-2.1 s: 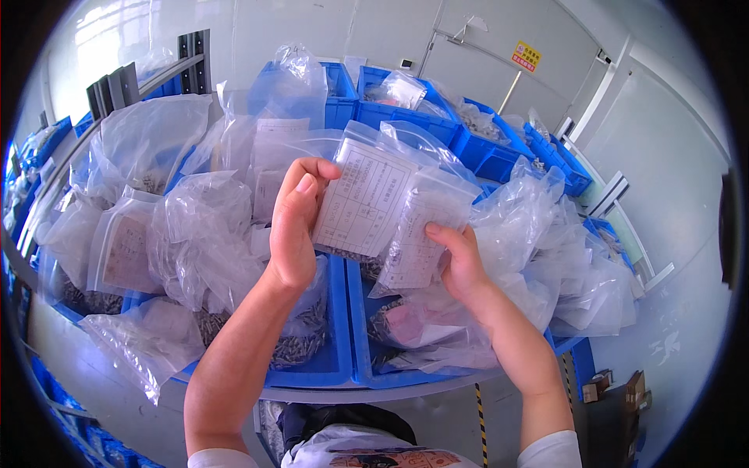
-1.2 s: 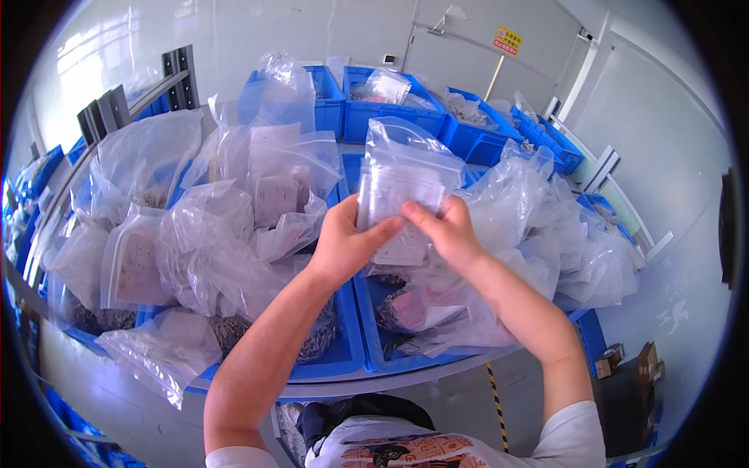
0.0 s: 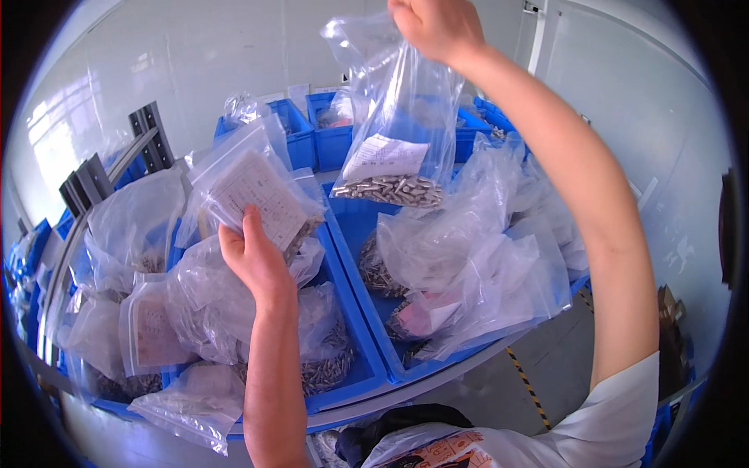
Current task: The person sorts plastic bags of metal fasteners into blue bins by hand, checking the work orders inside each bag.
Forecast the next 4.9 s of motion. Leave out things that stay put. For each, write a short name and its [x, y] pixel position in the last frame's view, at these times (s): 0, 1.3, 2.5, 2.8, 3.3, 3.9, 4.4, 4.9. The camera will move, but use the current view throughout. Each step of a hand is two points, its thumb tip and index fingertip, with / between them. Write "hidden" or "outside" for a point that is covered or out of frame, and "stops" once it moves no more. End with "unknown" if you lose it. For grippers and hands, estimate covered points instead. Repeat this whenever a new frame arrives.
small zip bag of fasteners with printed form: [258, 193] hidden [289, 195] [318, 208] [354, 192] [354, 207] stops
small zip bag with folded white slip: [252, 191] hidden [283, 193] [311, 206] [354, 190] [354, 207] stops
tall clear bag of metal pins with folded paper: [396, 129] [399, 179] [360, 175] [352, 145] stops
large bulging bag of small screws: [427, 240] [427, 240] [427, 240] [427, 240] [427, 240] [427, 240] [424, 230] [428, 184]
left hand: [247, 208]/[246, 200] [383, 242]/[384, 230] [275, 217]/[278, 189] [294, 219]/[303, 195] [318, 226]/[282, 183] [310, 223]/[281, 187] [324, 226]/[303, 190] [338, 244]/[326, 213]
right hand: [401, 1]/[397, 8] outside [348, 120]/[331, 91] [333, 198]/[282, 173] [358, 171]/[345, 169] [388, 264]/[357, 187] [454, 191]/[448, 189] [443, 144]/[436, 139]

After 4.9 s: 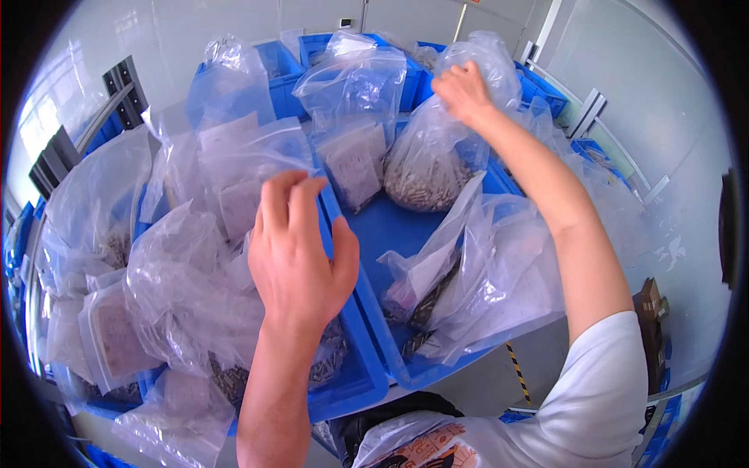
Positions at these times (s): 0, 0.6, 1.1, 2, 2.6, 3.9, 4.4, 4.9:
large bulging bag of small screws: [435, 146] [576, 169] [485, 147] [440, 239] stops
bag of rivets with pink slip and white label: [421, 271] [421, 271] [421, 271] [421, 271] [423, 247] [626, 197] [615, 188] [667, 199]
clear bag of metal pins with white and green label: hidden hidden [486, 280] [481, 281] [480, 287] [472, 268] stops
stack of flat clear bags with paperwork: [497, 275] [497, 275] [507, 296] [511, 286] [508, 293] [566, 264] stops
left hand: [329, 226]/[314, 185] [402, 211]/[437, 173] [394, 151]/[398, 134] [400, 161]/[413, 131] [399, 177]/[409, 153] [485, 91]/[463, 75] [465, 88]/[421, 59] [449, 59]/[399, 29]
right hand: [454, 102]/[447, 96] [457, 103]/[442, 65] [507, 312]/[512, 286] [519, 319]/[518, 295] [508, 306]/[517, 282] [492, 185]/[472, 145] [487, 170]/[475, 144] [503, 170]/[478, 135]

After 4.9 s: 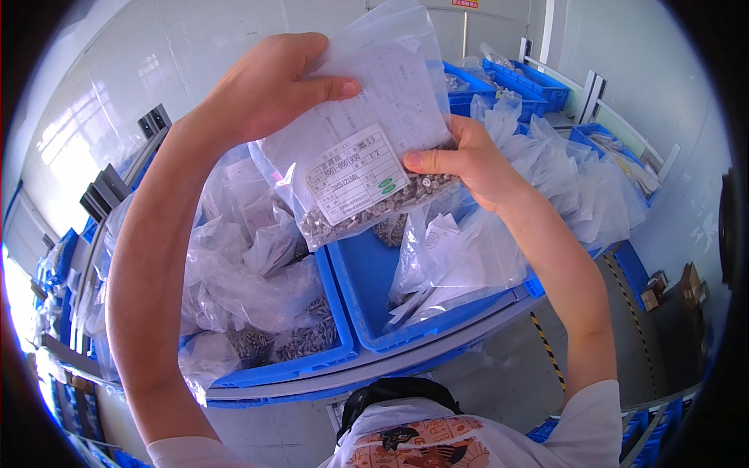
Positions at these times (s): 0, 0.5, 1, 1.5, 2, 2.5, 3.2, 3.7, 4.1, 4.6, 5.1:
bag of rivets with pink slip and white label: [360, 140] [408, 104] [339, 33] [146, 239] [177, 260] [248, 246] [281, 245] [278, 255] [277, 262] [281, 269] [287, 271]
left hand: [349, 92]/[320, 79] [356, 85]/[301, 76] [344, 82]/[295, 54] [316, 61]/[289, 72] [301, 58]/[303, 75] [239, 93]/[273, 107] [184, 121]/[230, 140] [184, 138]/[234, 154] [193, 172]/[237, 179] [217, 195]/[252, 199] [228, 198]/[261, 201]
right hand: [407, 162]/[401, 140] [419, 160]/[404, 138] [423, 163]/[407, 135] [373, 228]/[397, 129] [388, 233]/[363, 202] [387, 252]/[360, 213] [342, 302]/[325, 236] [336, 304]/[312, 251] [329, 304]/[307, 267] [330, 310]/[310, 280] [330, 315]/[310, 279]

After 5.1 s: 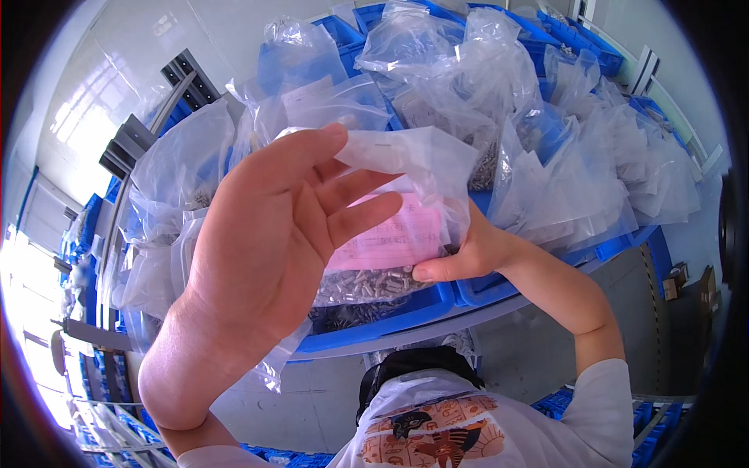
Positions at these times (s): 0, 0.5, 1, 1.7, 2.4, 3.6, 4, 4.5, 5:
bag of rivets with pink slip and white label: [392, 225] [392, 226] [392, 229] [403, 221] [414, 213] [297, 179] [321, 158] [335, 153] [355, 70]
stack of flat clear bags with paperwork: [562, 193] [562, 193] [562, 193] [562, 193] [562, 193] [562, 193] [562, 193] [562, 193] [558, 234]
left hand: [319, 125]/[358, 133] [322, 129]/[359, 136] [316, 136]/[357, 141] [330, 128]/[378, 132] [351, 121]/[379, 130] [198, 80]/[232, 68] [208, 62]/[276, 26] [288, 32]/[256, 88] outside
right hand: [420, 275]/[398, 231] [419, 280]/[395, 239] [421, 281]/[394, 238] [423, 277]/[400, 234] [433, 272]/[405, 196] [416, 178]/[389, 166] [432, 200]/[400, 170] [444, 181]/[423, 163] [543, 239]/[571, 216]

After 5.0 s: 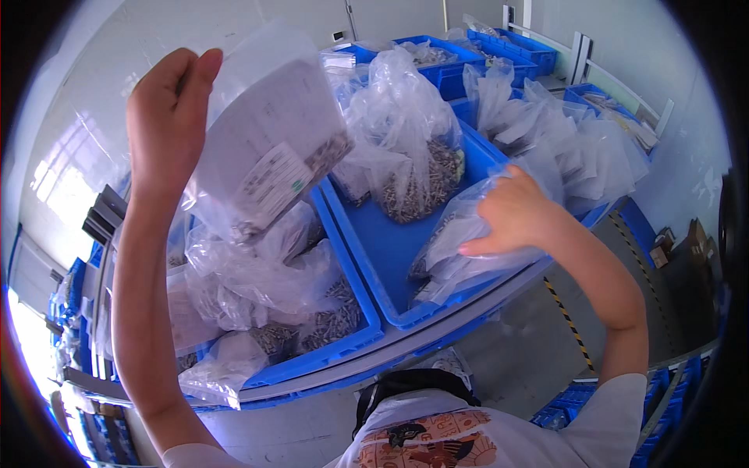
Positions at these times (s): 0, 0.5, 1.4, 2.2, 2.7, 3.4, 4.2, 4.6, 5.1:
bag of rivets with pink slip and white label: [269, 140] [389, 157] [359, 163] [362, 167] [349, 167] [349, 167] hidden hidden hidden
clear bag of metal pins with white and green label: [451, 240] [472, 229] [468, 222] [461, 225] [419, 215] [407, 207] [388, 198] [387, 191] [392, 183]
stack of flat clear bags with paperwork: [480, 243] [507, 230] [497, 220] [491, 229] [490, 247] stops
left hand: [217, 56]/[194, 94] [377, 83]/[353, 93] [356, 115]/[332, 112] [416, 208]/[406, 160] [378, 193]/[380, 198] [376, 196]/[372, 193] [336, 171]/[343, 160] [326, 174]/[324, 168] [334, 166]/[320, 182]
right hand: [475, 251]/[503, 223] [485, 252]/[501, 232] [482, 251]/[496, 231] [496, 239]/[496, 213] [451, 197]/[442, 186] [440, 215]/[442, 200] [428, 177]/[424, 192] [433, 166]/[430, 171] [439, 157]/[436, 162]

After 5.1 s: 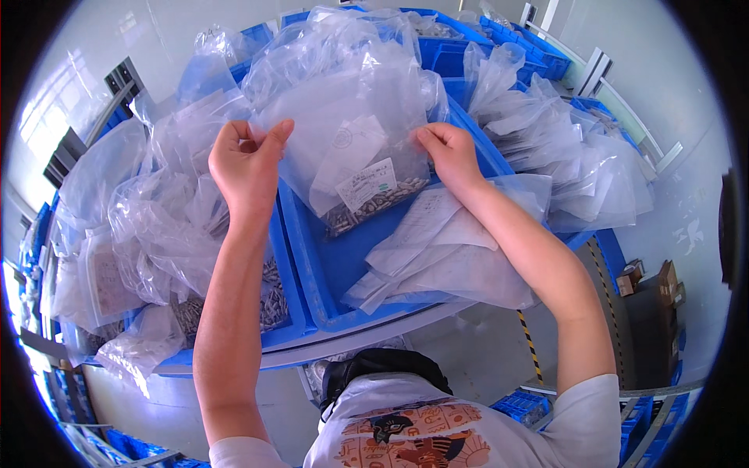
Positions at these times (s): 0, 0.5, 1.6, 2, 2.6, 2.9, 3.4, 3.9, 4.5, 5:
clear bag of metal pins with white and green label: [355, 154] [336, 154] [340, 169] [346, 205] stops
clear bag with large printed sheet and few fasteners: [415, 243] [415, 243] [415, 243] [436, 221] [307, 111] [298, 111] [356, 124] [369, 134] [369, 136] [390, 137]
stack of flat clear bags with paperwork: [462, 252] [462, 252] [462, 252] [478, 243] [428, 243] stops
left hand: [286, 125]/[265, 142] [270, 113]/[251, 118] [364, 134]/[352, 121] [412, 253]/[402, 245] [251, 128]/[279, 122] [235, 130]/[263, 117] [266, 138]/[289, 144] [286, 144]/[310, 152] [280, 147]/[305, 149] [302, 162]/[296, 135]
right hand: [417, 135]/[414, 140] [400, 168]/[405, 153] [417, 175]/[408, 155] [510, 239]/[499, 173] [380, 188]/[378, 152] [355, 194]/[337, 153] [380, 210]/[369, 181] [395, 216]/[379, 183] [394, 221]/[378, 198] [401, 200]/[395, 168]

